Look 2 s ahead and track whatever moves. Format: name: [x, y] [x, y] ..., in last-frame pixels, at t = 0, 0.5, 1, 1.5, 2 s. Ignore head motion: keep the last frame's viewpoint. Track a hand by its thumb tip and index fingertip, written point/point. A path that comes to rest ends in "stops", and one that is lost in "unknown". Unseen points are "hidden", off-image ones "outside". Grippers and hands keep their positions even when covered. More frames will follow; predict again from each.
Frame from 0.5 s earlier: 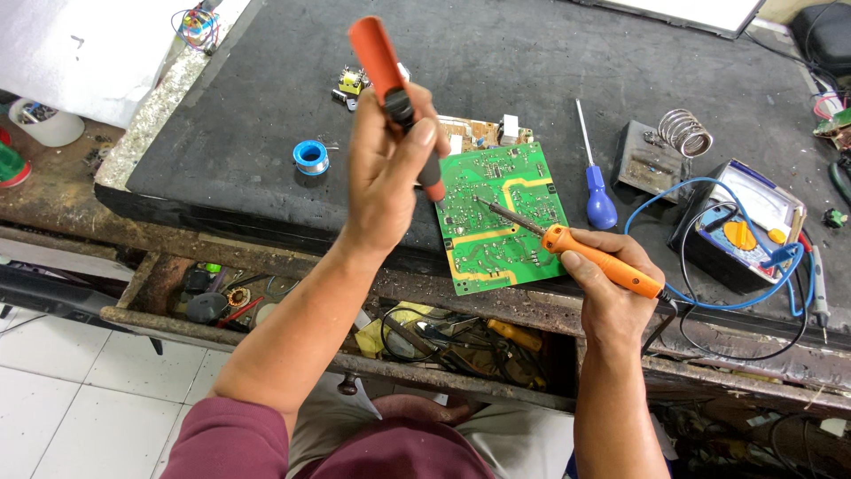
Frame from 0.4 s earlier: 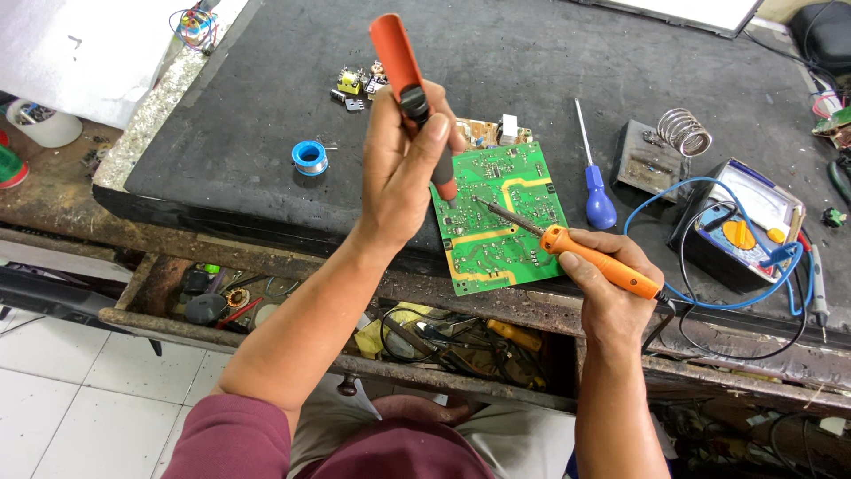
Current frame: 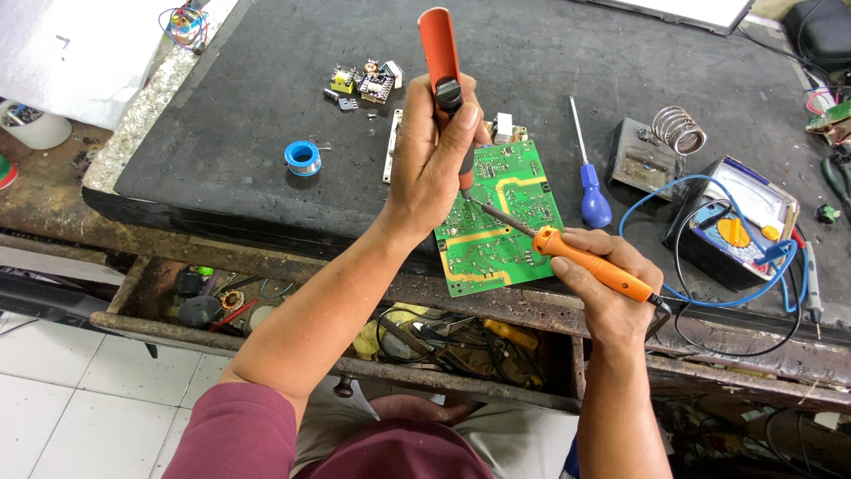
red and black desoldering pump: [448, 96] [490, 134] [369, 114] [430, 93] [447, 98]
orange-handled soldering iron: [562, 249] [605, 255] [568, 245] [564, 246] [560, 246]
left hand: [470, 115]/[471, 110] [496, 176]/[507, 161] [368, 116]/[405, 121] [456, 113]/[458, 96] [470, 118]/[473, 98]
right hand: [556, 268]/[567, 246] [599, 269]/[623, 254] [565, 255]/[585, 239] [560, 258]/[569, 241] [555, 264]/[568, 242]

